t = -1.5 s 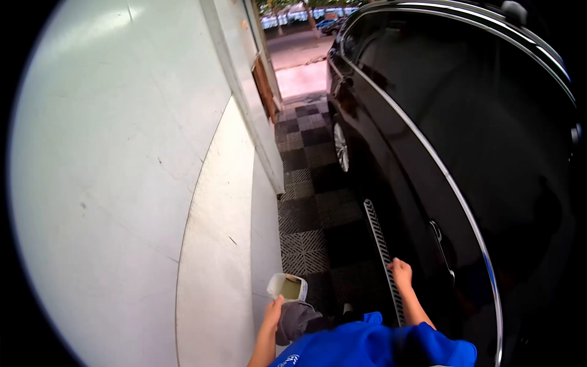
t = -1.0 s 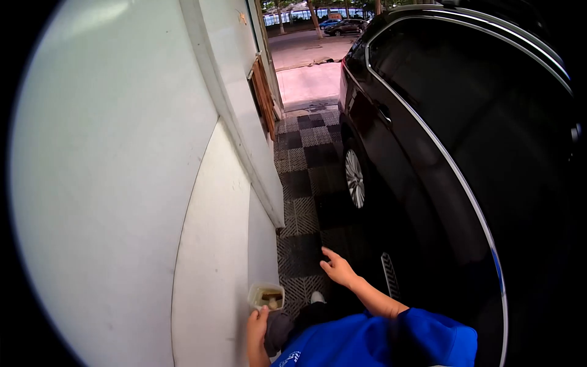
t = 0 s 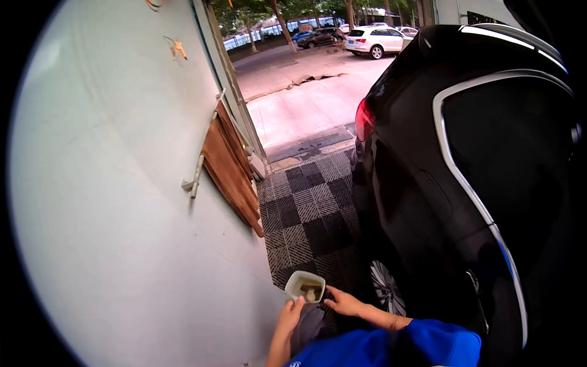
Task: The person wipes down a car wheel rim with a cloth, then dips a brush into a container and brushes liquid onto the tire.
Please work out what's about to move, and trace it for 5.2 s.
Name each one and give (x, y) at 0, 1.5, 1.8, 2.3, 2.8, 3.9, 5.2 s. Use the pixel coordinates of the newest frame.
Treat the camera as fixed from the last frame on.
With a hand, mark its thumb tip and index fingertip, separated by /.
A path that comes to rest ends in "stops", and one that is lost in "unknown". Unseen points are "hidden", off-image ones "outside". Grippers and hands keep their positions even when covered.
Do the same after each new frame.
white plastic container: (305, 287) (352, 251) (344, 276) (342, 291) hidden (333, 301) (333, 301)
gray cloth: (308, 325) (329, 238) (316, 285) (403, 317) (399, 310) (397, 303) (387, 295)
wooden-handled brush: (311, 293) (347, 251) (352, 279) hidden hidden hidden hidden
left hand: (300, 298)/(302, 304) (348, 245)/(340, 249) (345, 269)/(335, 271) (338, 294)/(331, 293) (326, 296)/(322, 294) (319, 283)/(319, 284) (318, 290)/(320, 294)
right hand: (324, 301)/(327, 284) (333, 232)/(333, 253) (317, 287)/(319, 294) (401, 307)/(402, 321) (397, 302)/(403, 317) (393, 294)/(396, 302) (383, 285)/(390, 295)

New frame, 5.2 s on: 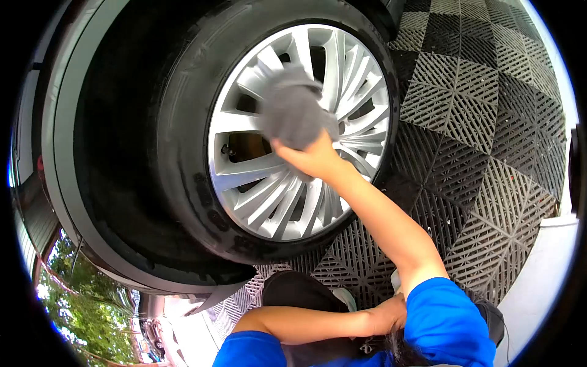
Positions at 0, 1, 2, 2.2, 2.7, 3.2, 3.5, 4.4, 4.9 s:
gray cloth: (294, 108) (240, 138) (321, 138) (282, 143) (255, 157) (266, 179) (268, 181) (347, 68) (343, 132)
left hand: (420, 316)/(428, 304) (423, 315)/(435, 306) (419, 326)/(433, 314) (421, 310)/(432, 309) (421, 330)/(433, 315) (417, 313)/(430, 317) (425, 322)/(436, 317) (399, 325)/(400, 320) (411, 325)/(429, 314)
right hand: (275, 147)/(285, 99) (228, 135)/(246, 122) (308, 161)/(316, 134) (274, 179)/(291, 136) (254, 183)/(254, 154) (266, 211)/(270, 175) (273, 201)/(275, 174) (331, 46)/(336, 38) (331, 144)/(340, 130)

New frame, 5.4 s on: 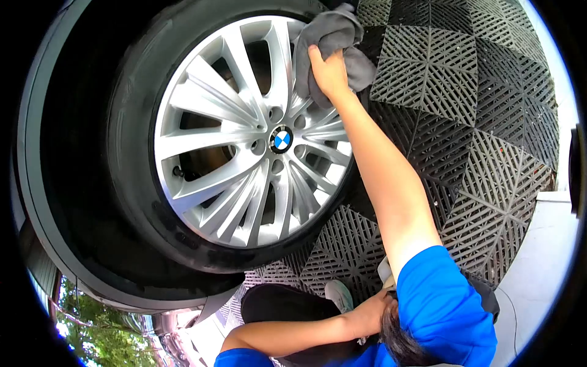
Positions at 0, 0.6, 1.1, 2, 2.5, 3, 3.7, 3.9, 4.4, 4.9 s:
gray cloth: (332, 50) (323, 69) (334, 83) (307, 138) (350, 105) (330, 129) (261, 173) (280, 156) (224, 217) (243, 233)
left hand: (397, 315)/(396, 312) (393, 319)/(393, 314) (390, 314)/(392, 307) (408, 312)/(413, 305) (396, 323)/(395, 318) (388, 328)/(387, 322) (392, 337)/(402, 324) (394, 336)/(402, 322) (412, 331)/(423, 314) (399, 343)/(420, 333)
right hand: (310, 47)/(321, 37) (303, 55)/(319, 45) (316, 93)/(329, 71) (270, 164)/(276, 141) (313, 105)/(319, 96) (291, 144)/(303, 139) (244, 199)/(245, 168) (261, 187)/(266, 163) (222, 238)/(214, 212) (235, 254)/(228, 231)

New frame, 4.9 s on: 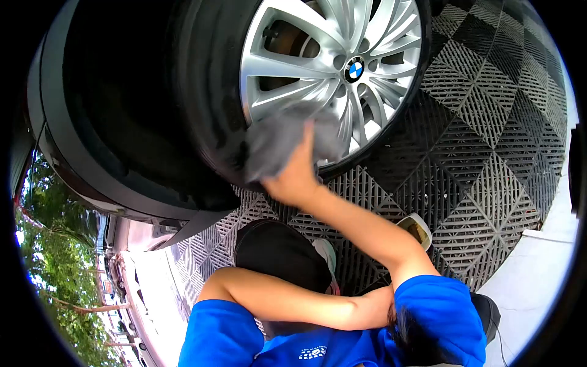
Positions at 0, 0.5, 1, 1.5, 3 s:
gray cloth: (287, 139) (299, 143) (295, 152) (309, 91) (317, 148)
left hand: (406, 311)/(425, 305) (397, 318)/(415, 306) (391, 313)/(411, 303) (374, 313)/(384, 302) (392, 313)/(411, 303)
right hand: (266, 161)/(270, 131) (274, 171)/(281, 138) (270, 176)/(276, 143) (288, 120)/(297, 89) (294, 168)/(303, 141)

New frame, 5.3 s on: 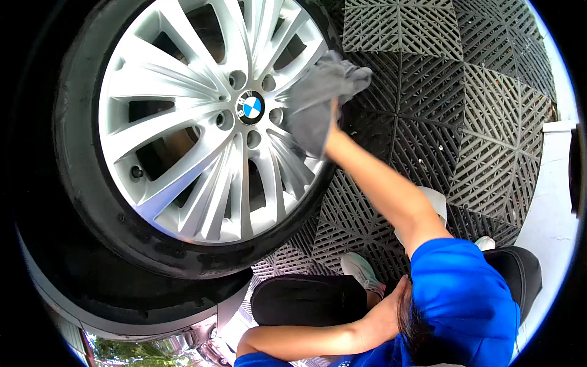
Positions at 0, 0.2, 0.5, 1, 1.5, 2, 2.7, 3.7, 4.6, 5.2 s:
gray cloth: (321, 96) (306, 118) (334, 101) (339, 103) (313, 133) (321, 127) (320, 168) (304, 208) (272, 214) (279, 213)
left hand: (405, 312)/(418, 290) (417, 316)/(431, 293) (413, 318)/(425, 295) (415, 321)/(432, 296) (463, 317)/(484, 297) (465, 323)/(487, 308) (428, 321)/(446, 308) (422, 330)/(438, 309) (435, 325)/(446, 305) (423, 327)/(441, 304)
right hand: (317, 100)/(306, 87) (286, 124)/(287, 108) (319, 96)/(328, 86) (321, 105)/(335, 92) (307, 130)/(311, 117) (309, 136)/(308, 126) (305, 171)/(313, 161) (290, 216)/(288, 195) (257, 214)/(258, 210) (278, 227)/(267, 220)

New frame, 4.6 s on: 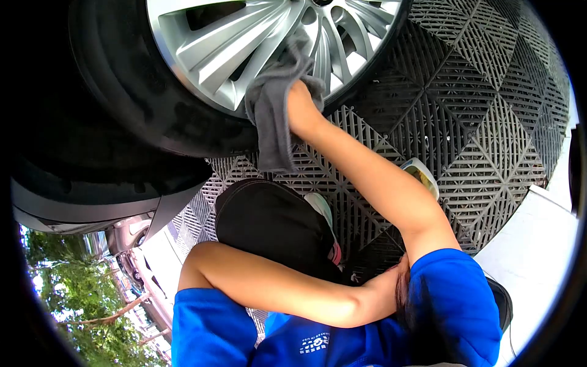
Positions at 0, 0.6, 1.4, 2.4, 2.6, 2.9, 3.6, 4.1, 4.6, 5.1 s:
white plastic container: (417, 182) (417, 182) (417, 182) (417, 182) (417, 182) (420, 189) (430, 171) (436, 169) (421, 161) (420, 160)
gray cloth: (278, 106) (290, 106) (367, 20) (388, 120) (386, 247) (391, 274) (396, 237) (407, 226) (403, 217) (400, 216)
wooden-handled brush: (419, 191) (419, 191) (419, 191) (419, 191) (419, 191) (419, 191) (433, 147) (428, 156) (438, 146) (433, 144)
left hand: (404, 298)/(418, 281) (397, 296)/(417, 277) (396, 277)/(400, 265) (350, 152)/(362, 121) (363, 257)/(378, 237) (385, 289)/(394, 264) (422, 219)/(407, 188) (433, 179)/(418, 180) (411, 176)/(415, 186) (417, 190)/(405, 176)
right hand: (263, 97)/(262, 95) (280, 122)/(271, 108) (335, 16)/(340, 1) (457, 93)/(446, 121) (437, 182)/(445, 160) (434, 182)/(427, 167) (430, 163)/(415, 136) (421, 158)/(407, 131) (427, 151)/(428, 141) (421, 141)/(421, 138)

